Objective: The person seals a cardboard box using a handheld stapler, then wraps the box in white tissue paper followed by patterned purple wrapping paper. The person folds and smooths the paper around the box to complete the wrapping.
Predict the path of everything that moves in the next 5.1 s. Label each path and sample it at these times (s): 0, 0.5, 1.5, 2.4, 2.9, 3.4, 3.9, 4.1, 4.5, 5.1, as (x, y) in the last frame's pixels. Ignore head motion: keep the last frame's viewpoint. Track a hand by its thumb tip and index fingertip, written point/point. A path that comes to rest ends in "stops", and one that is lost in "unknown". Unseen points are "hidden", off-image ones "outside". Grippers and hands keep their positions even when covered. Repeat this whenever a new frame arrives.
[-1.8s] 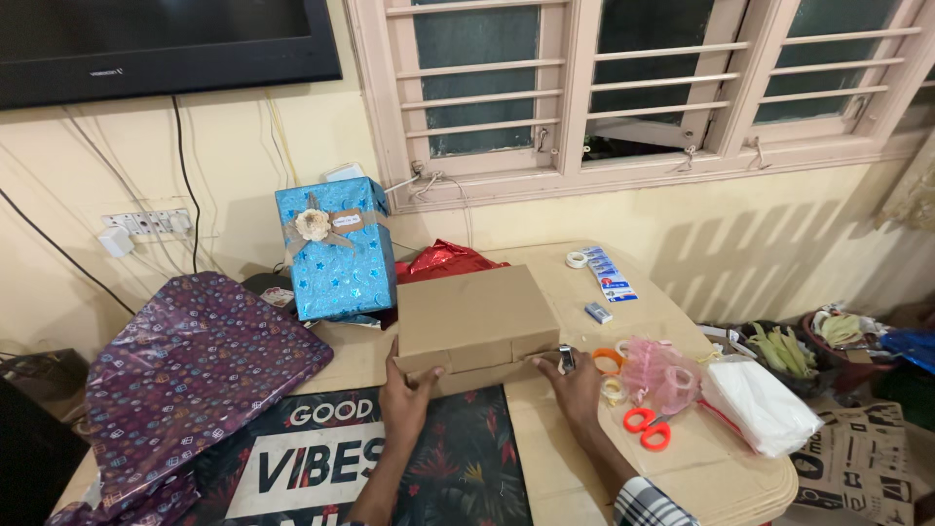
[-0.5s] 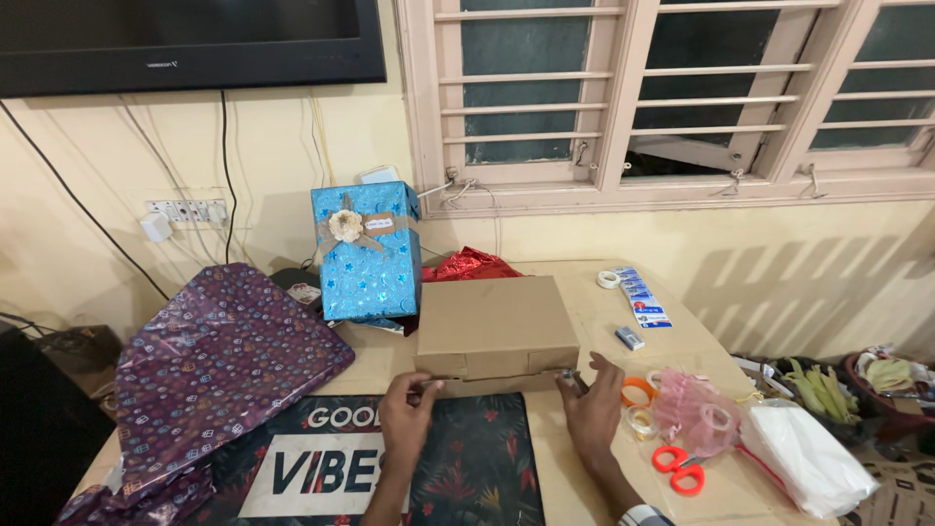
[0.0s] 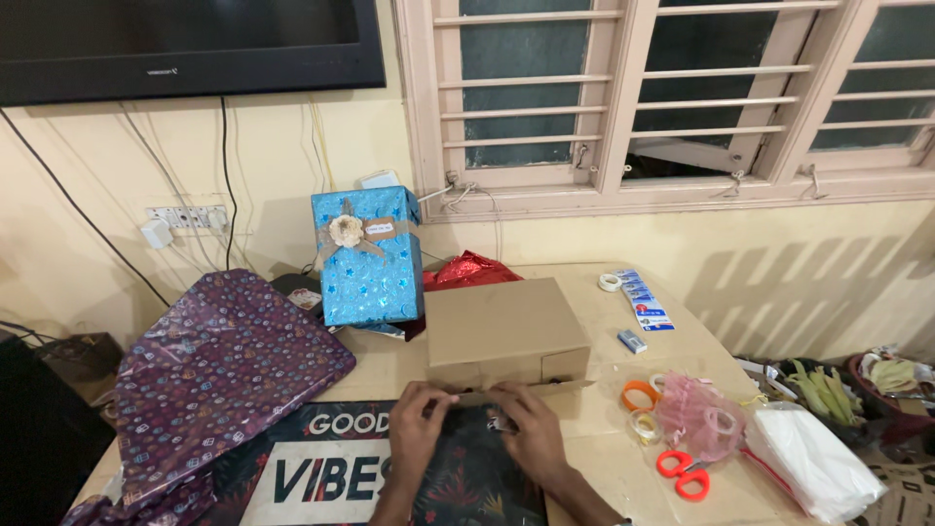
brown cardboard box: (505, 336) (514, 332) (511, 333) (511, 331) (512, 331) (511, 329) (516, 331) stops
small pink and silver stapler: (498, 416) (515, 406) (515, 406) (521, 395) (521, 395) (523, 392) (534, 391) (520, 400) (502, 395) (499, 398)
left hand: (450, 397)/(445, 398) (485, 420)/(476, 399) (461, 385)/(437, 379) (465, 384)/(439, 375) (464, 383)/(438, 355) (465, 387)/(450, 348) (466, 386)/(451, 358) (485, 386)/(467, 352) (482, 390)/(460, 416) (468, 405)/(488, 397)
right hand: (498, 418)/(490, 394) (509, 408)/(509, 399) (500, 409)/(507, 379) (494, 402)/(496, 386) (501, 402)/(506, 386) (527, 395)/(515, 385) (532, 391)/(552, 371) (521, 397)/(520, 393) (513, 409)/(511, 395) (517, 399)/(507, 404)

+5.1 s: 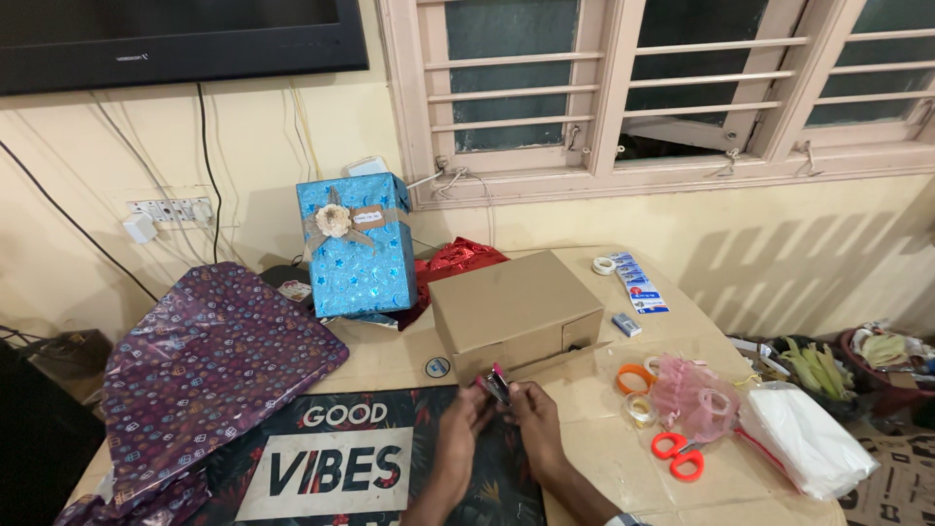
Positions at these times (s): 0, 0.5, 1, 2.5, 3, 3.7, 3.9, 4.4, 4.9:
small pink and silver stapler: (495, 387) (477, 409) (476, 402) (485, 406) (483, 405) (484, 405) (471, 408) (469, 401) (469, 400)
left hand: (464, 395)/(485, 387) (479, 420)/(473, 400) (476, 401)/(478, 390) (484, 393)/(479, 373) (482, 393)/(481, 377) (476, 391)/(475, 376) (451, 385)/(453, 374) (459, 393)/(447, 365) (460, 395)/(447, 367)
right hand: (514, 389)/(504, 393) (490, 423)/(497, 385) (490, 416)/(487, 398) (507, 416)/(494, 392) (505, 414)/(497, 391) (505, 414)/(497, 394) (501, 418)/(497, 398) (498, 410)/(500, 389) (496, 412)/(499, 390)

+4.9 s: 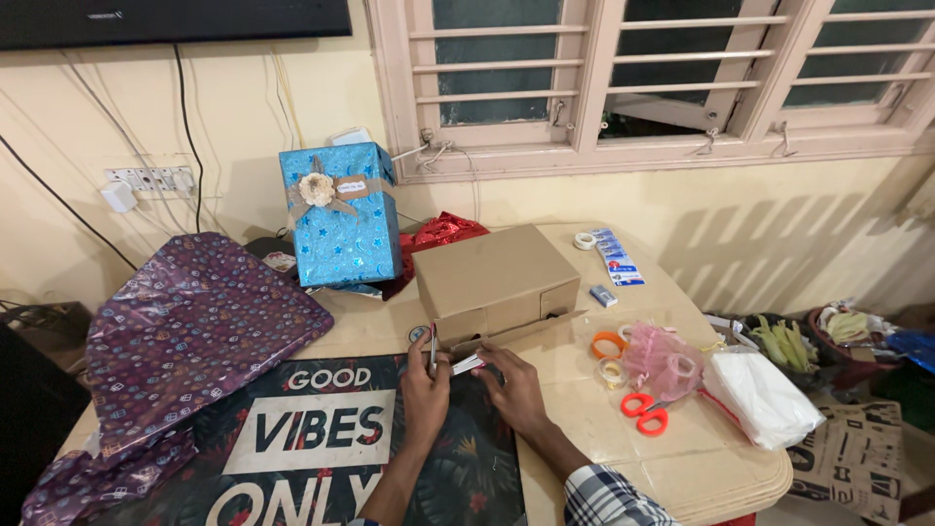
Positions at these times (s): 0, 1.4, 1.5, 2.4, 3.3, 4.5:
small pink and silver stapler: (451, 361) (446, 349) (444, 349) (433, 346) (426, 340) (426, 342)
left hand: (442, 356)/(430, 330) (462, 357)/(429, 313) (463, 357)/(430, 316) (450, 350)/(426, 322) (436, 348)/(421, 324) (439, 350)/(421, 326)
right hand: (477, 372)/(479, 351) (480, 356)/(482, 336) (491, 346)/(497, 320) (473, 326)/(467, 294) stops

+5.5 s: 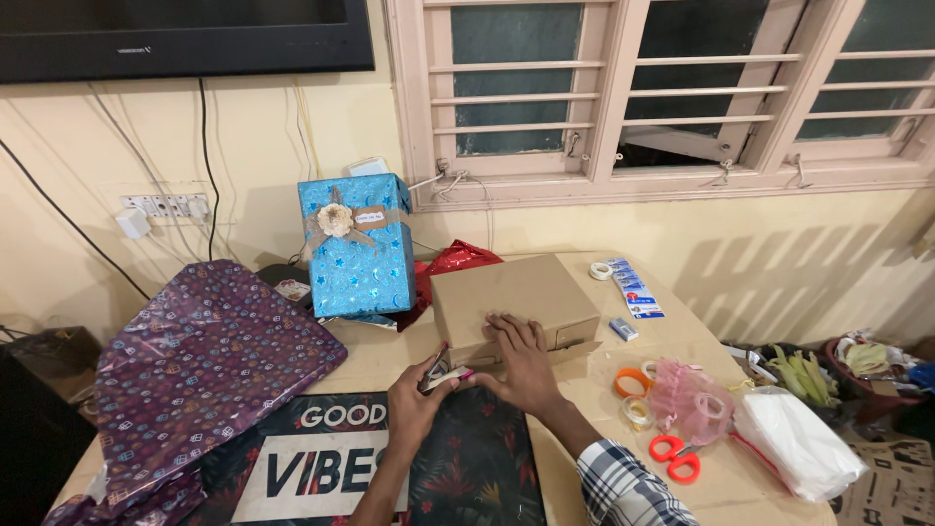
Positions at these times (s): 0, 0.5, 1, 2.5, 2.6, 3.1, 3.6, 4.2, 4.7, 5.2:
left hand: (455, 381)/(433, 355) (455, 375)/(437, 352) (459, 379)/(450, 355) (451, 366)/(455, 354) (454, 370)/(455, 356) (457, 380)/(447, 349) (456, 389)/(446, 354) (458, 382)/(444, 353) (463, 376)/(433, 345) (460, 373)/(446, 363)
right hand: (474, 380)/(487, 327) (470, 376)/(488, 325) (472, 374)/(487, 325) (466, 363)/(487, 326) (468, 365)/(487, 326) (467, 378)/(487, 324) (484, 369)/(485, 326) (481, 358)/(487, 325) stops

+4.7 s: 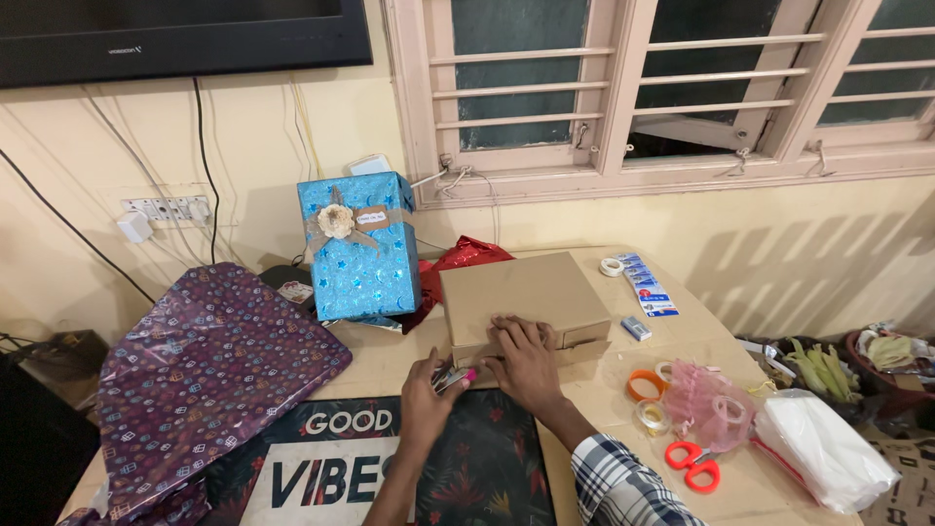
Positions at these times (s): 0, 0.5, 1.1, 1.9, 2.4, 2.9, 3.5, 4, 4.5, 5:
small pink and silver stapler: (453, 378) (457, 378) (454, 378) (453, 379) (454, 381) (453, 382) (451, 382) (444, 396) (462, 391) (504, 409)
left hand: (467, 381)/(436, 348) (464, 378)/(449, 367) (467, 374)/(449, 367) (467, 379)/(446, 363) (469, 381)/(445, 365) (471, 391)/(442, 352) (467, 398)/(439, 348) (460, 403)/(439, 379) (475, 402)/(467, 380) (512, 438)/(493, 400)
right hand: (485, 363)/(491, 328) (485, 361)/(492, 328) (485, 362)/(491, 328) (486, 363)/(492, 330) (486, 362)/(492, 330) (484, 363)/(492, 329) (482, 365)/(493, 330) (485, 362)/(496, 327) (496, 385)/(501, 341) (513, 405)/(507, 412)

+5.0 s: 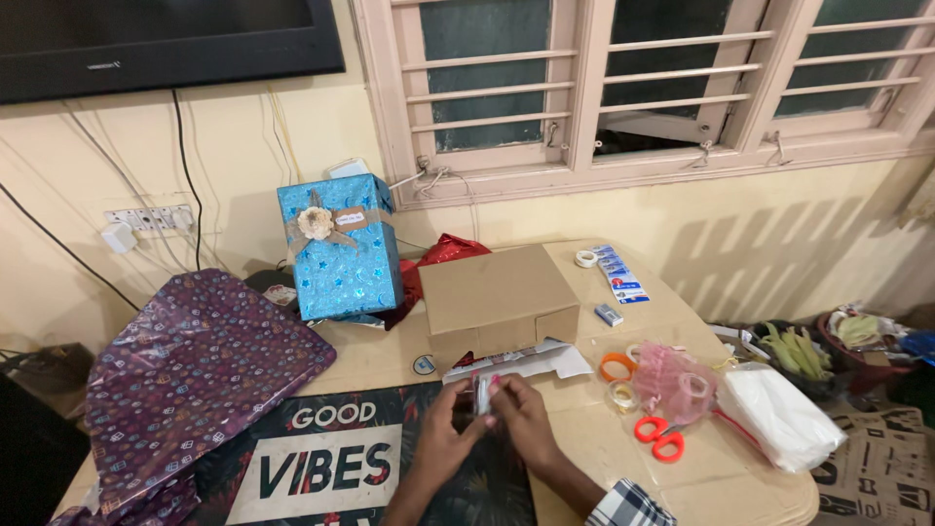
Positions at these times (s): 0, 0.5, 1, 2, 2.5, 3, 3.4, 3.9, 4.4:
brown cardboard box: (498, 304) (503, 303) (501, 302) (483, 301) (448, 318) (452, 319) stops
small pink and silver stapler: (484, 393) (537, 400) (552, 378) (573, 341) (542, 352) (539, 360) stops
left hand: (491, 419)/(473, 385) (498, 399)/(498, 342) (489, 350)/(476, 310) (460, 342)/(410, 321) (414, 353)/(353, 326) (483, 371)/(476, 332) (508, 359)/(494, 317) stops
right hand: (492, 388)/(487, 396) (533, 382)/(529, 387) (545, 380)/(549, 383) (562, 350)/(565, 346) (538, 365)/(537, 345) (535, 373)/(536, 351) (539, 377)/(540, 359) (530, 374)/(531, 365) (531, 372)/(545, 346)

